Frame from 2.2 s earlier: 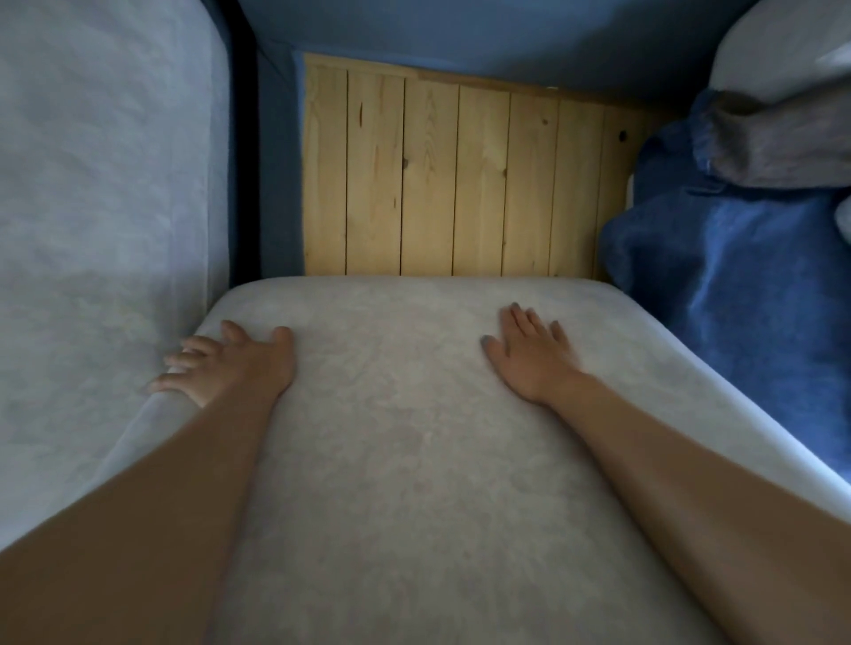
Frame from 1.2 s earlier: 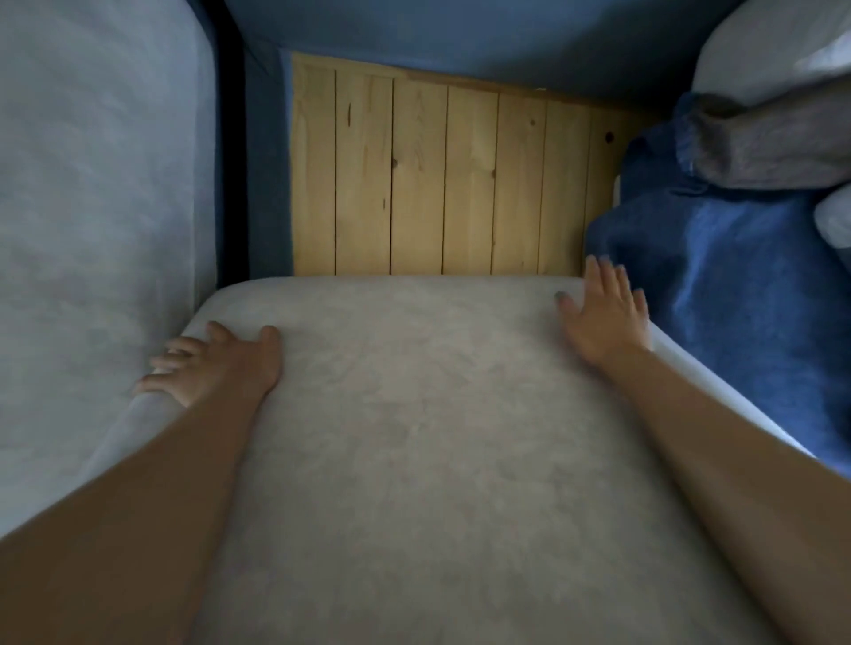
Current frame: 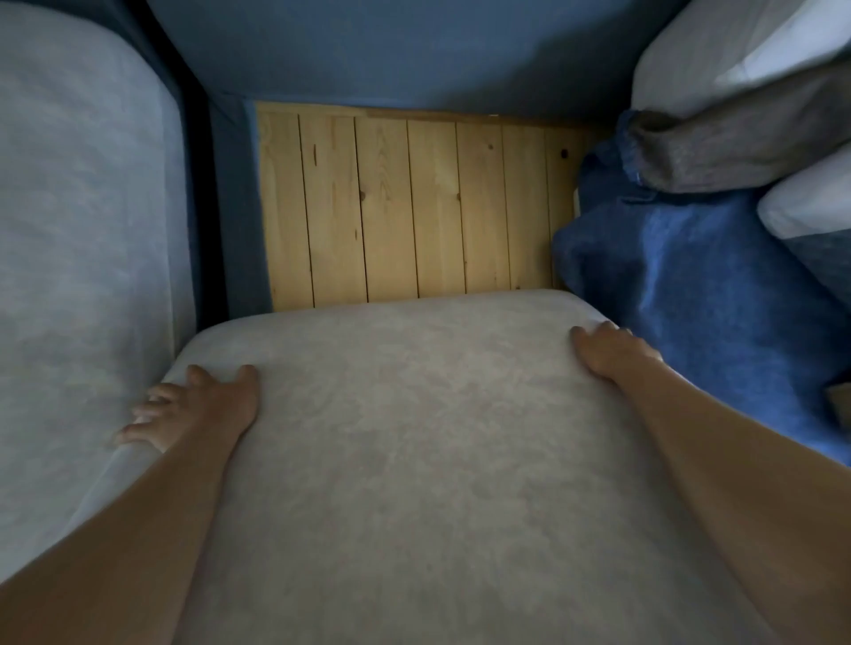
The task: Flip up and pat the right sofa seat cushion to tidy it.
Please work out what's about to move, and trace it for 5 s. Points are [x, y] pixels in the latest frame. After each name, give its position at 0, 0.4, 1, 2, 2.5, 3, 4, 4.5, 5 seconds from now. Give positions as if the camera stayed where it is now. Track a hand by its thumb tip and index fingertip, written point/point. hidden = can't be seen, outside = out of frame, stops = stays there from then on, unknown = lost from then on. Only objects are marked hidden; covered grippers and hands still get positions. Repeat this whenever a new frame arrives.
light gray sofa seat cushion: [425, 479] [425, 502] [415, 529] [392, 531] [381, 547] [369, 555] [351, 572] [336, 578] [316, 597]
left hand: [243, 368]/[185, 373] [232, 384]/[186, 385] [220, 409]/[181, 404] [216, 410]/[176, 407] [208, 428]/[177, 409] [207, 437]/[176, 417] [177, 458]/[145, 426] [155, 497]/[133, 450] [128, 546]/[111, 481]
right hand: [585, 327]/[613, 325] [601, 344]/[630, 325] [540, 382]/[571, 351] [455, 353]/[481, 320] [403, 391]/[433, 364] [355, 419]/[379, 377] [248, 382]/[288, 347] [193, 431]/[218, 388] [144, 434]/[146, 395]

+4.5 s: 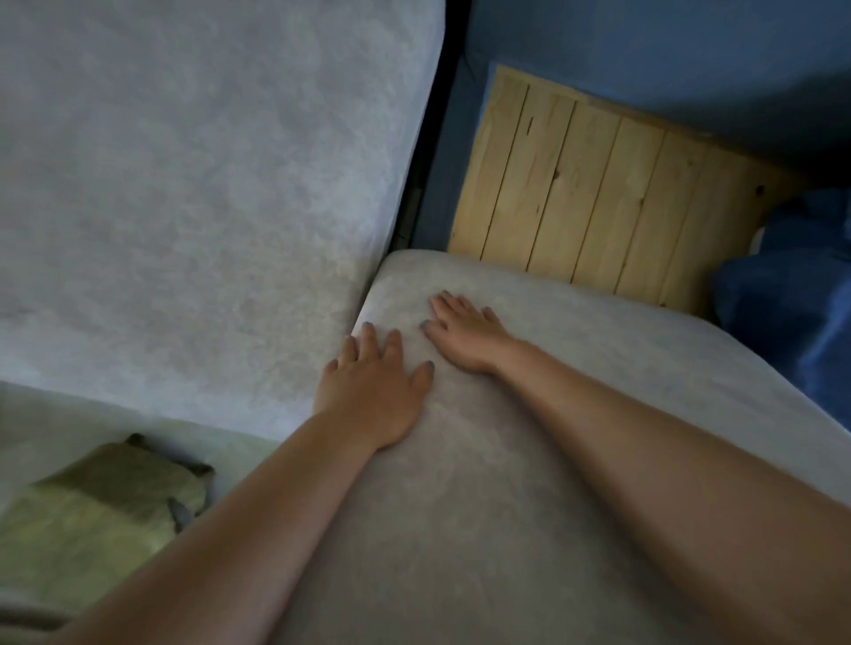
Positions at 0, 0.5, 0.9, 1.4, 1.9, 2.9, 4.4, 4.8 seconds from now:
light gray sofa seat cushion: [525, 472] [521, 477] [521, 485] [528, 509] [547, 542] [585, 573] [605, 586] [607, 588]
left hand: [430, 359]/[398, 321] [427, 383]/[394, 337] [429, 401]/[399, 349] [434, 417]/[399, 367] [447, 416]/[395, 372] [471, 418]/[399, 381] [475, 421]/[397, 396] [476, 419]/[399, 394]
right hand: [425, 324]/[434, 299] [395, 313]/[390, 284] [371, 310]/[355, 307] [399, 361]/[377, 338] [465, 382]/[453, 336] [587, 405]/[581, 363] [724, 449]/[725, 399] [733, 475]/[734, 434]

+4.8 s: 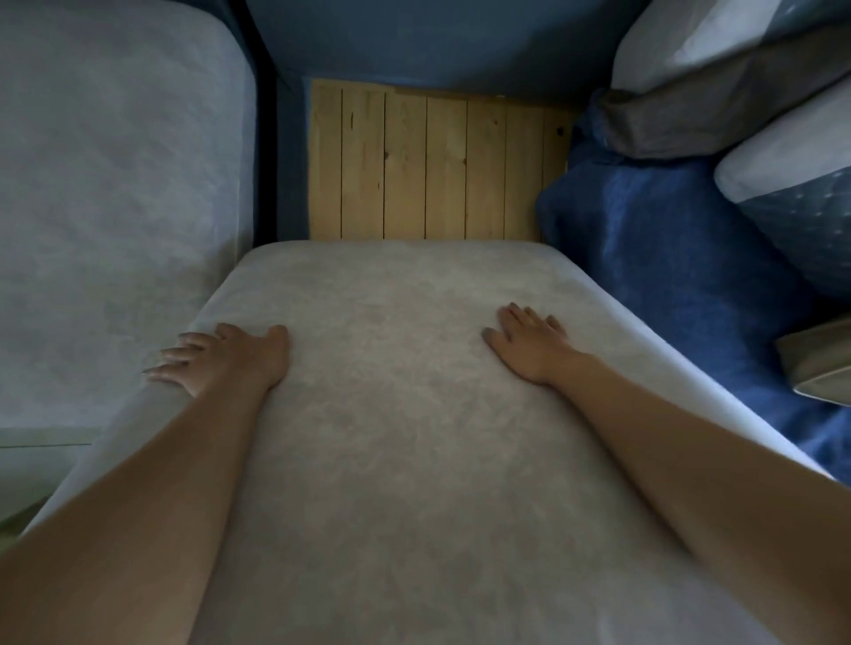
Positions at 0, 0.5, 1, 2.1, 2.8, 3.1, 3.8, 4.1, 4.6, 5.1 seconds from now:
light gray sofa seat cushion: [412, 439] [415, 437] [421, 434] [428, 417] [413, 431] [408, 430] [372, 427] [360, 423] [327, 424] [295, 433]
left hand: [274, 331]/[214, 329] [273, 327]/[211, 327] [275, 322]/[213, 320] [270, 307]/[213, 308] [254, 296]/[224, 292] [251, 299]/[224, 289] [229, 298]/[214, 286] [227, 296]/[209, 285] [200, 312]/[193, 296] [160, 347]/[166, 320]
right hand: [485, 326]/[502, 302] [525, 291]/[554, 258] [544, 296]/[565, 274] [611, 290]/[645, 290] [553, 324]/[570, 302] [507, 325]/[522, 306] [428, 281]/[466, 282] [390, 288]/[428, 275] [329, 314]/[372, 303] [233, 322]/[267, 293]

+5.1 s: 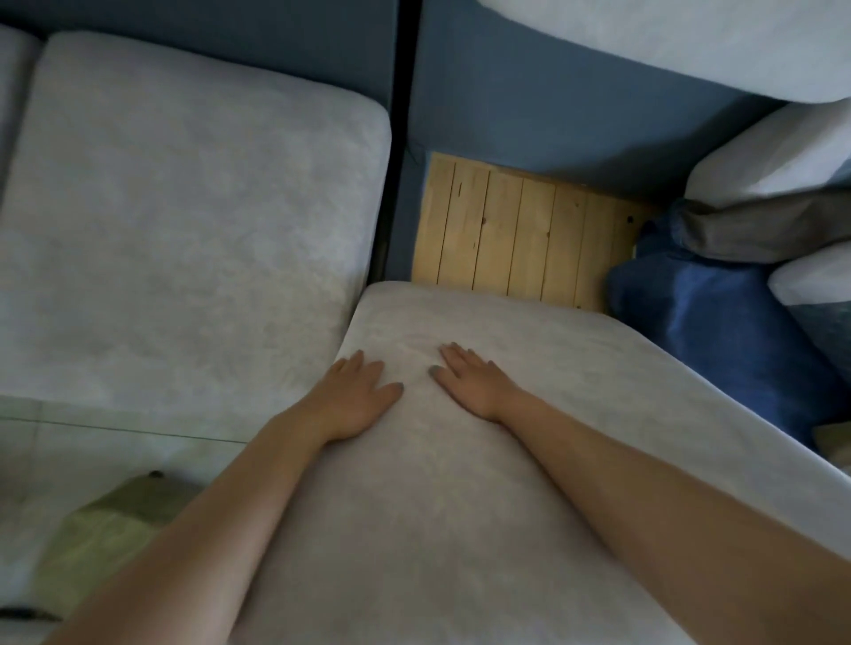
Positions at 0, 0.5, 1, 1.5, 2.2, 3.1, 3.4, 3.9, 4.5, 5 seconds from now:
light gray sofa seat cushion: [479, 459] [467, 463] [457, 457] [466, 481] [498, 491] [551, 502] [557, 491] [582, 492] [600, 493] [628, 503]
left hand: [401, 381]/[381, 356] [380, 404]/[377, 370] [371, 433]/[368, 380] [353, 437]/[356, 387] [404, 430]/[390, 387] [443, 451]/[424, 410] [469, 461]/[440, 404] [592, 614]/[552, 428] outside/[684, 468] [707, 642]/[724, 478]
right hand: [433, 365]/[442, 342] [403, 327]/[412, 301] [349, 345]/[348, 340] [337, 383]/[325, 396] [416, 342]/[408, 324] [518, 357]/[515, 331] [541, 373]/[539, 354] [577, 381]/[569, 361] [623, 398]/[610, 370] [683, 394]/[673, 367]

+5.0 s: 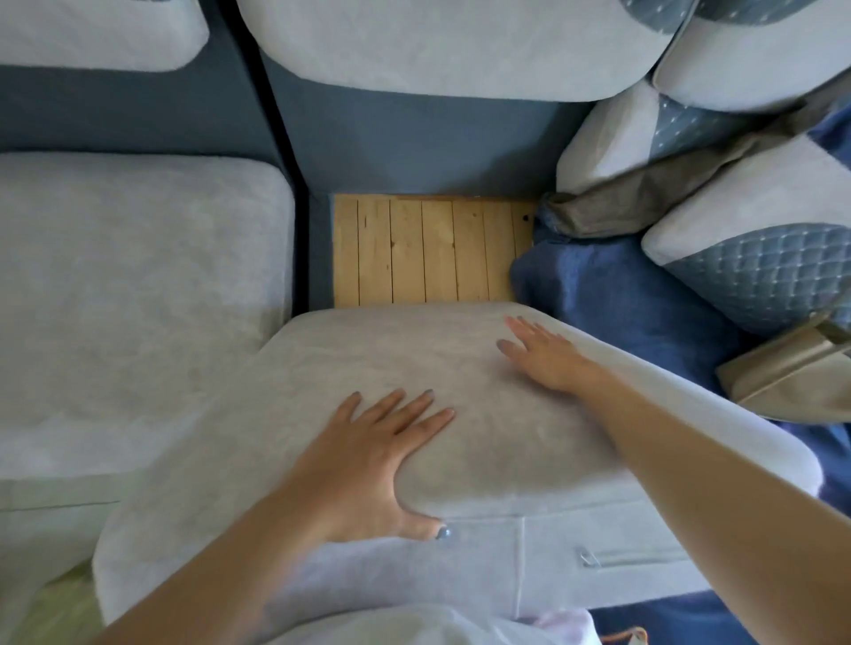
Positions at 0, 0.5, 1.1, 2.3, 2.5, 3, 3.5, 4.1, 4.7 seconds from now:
light gray sofa seat cushion: [439, 446] [447, 444] [446, 444] [451, 441] [443, 444] [437, 449] [435, 458] [408, 449] [375, 451]
left hand: [452, 527]/[460, 400] [479, 534]/[488, 406] [485, 535]/[498, 415] [486, 535]/[498, 412] [479, 539]/[493, 415] [472, 542]/[484, 416] [458, 543]/[454, 435] [334, 494]/[321, 436] [211, 510]/[199, 456]
right hand: [499, 352]/[504, 332] [523, 366]/[527, 352] [566, 352]/[572, 336] [630, 370]/[666, 371] [606, 372]/[648, 372] [545, 399]/[562, 390] [467, 408]/[467, 378] [388, 391]/[396, 375] [293, 394]/[312, 372]

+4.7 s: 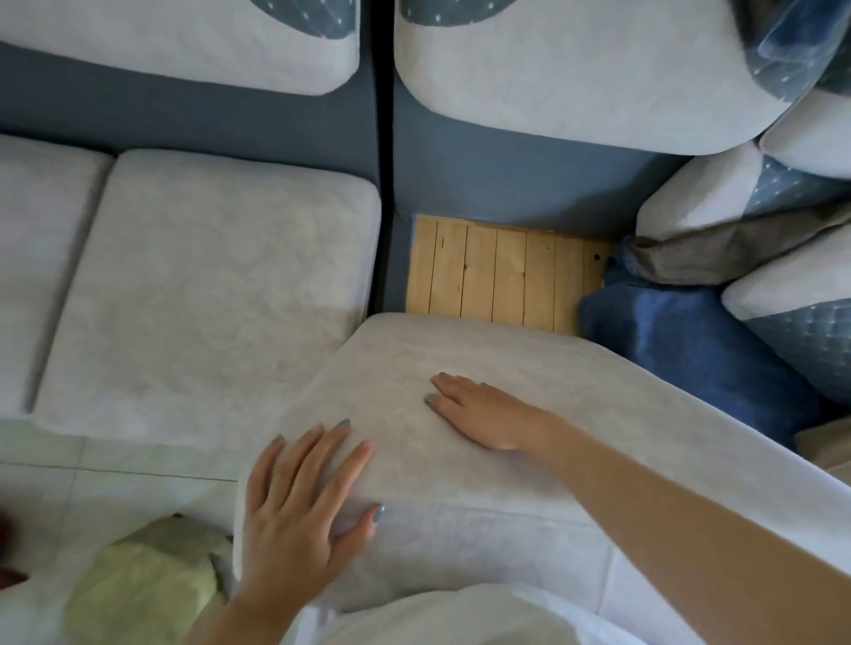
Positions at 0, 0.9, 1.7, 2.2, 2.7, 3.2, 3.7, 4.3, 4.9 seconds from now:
light gray sofa seat cushion: [512, 459] [467, 463] [453, 453] [502, 474] [570, 458] [589, 441] [595, 443] [595, 448] [603, 451]
left hand: [375, 489]/[364, 438] [317, 487]/[316, 437] [265, 461]/[264, 425] [270, 439]/[277, 402] [386, 399]/[398, 375] [466, 373]/[463, 358] [507, 365]/[491, 356] [584, 383]/[558, 370] [640, 423]/[589, 386]
right hand: [431, 395]/[435, 377] [339, 390]/[342, 373] [274, 419]/[265, 385] [369, 346]/[367, 297] [474, 344]/[465, 333] [539, 362]/[531, 363] [615, 339]/[602, 304] [664, 364]/[646, 339] [733, 393]/[693, 369]

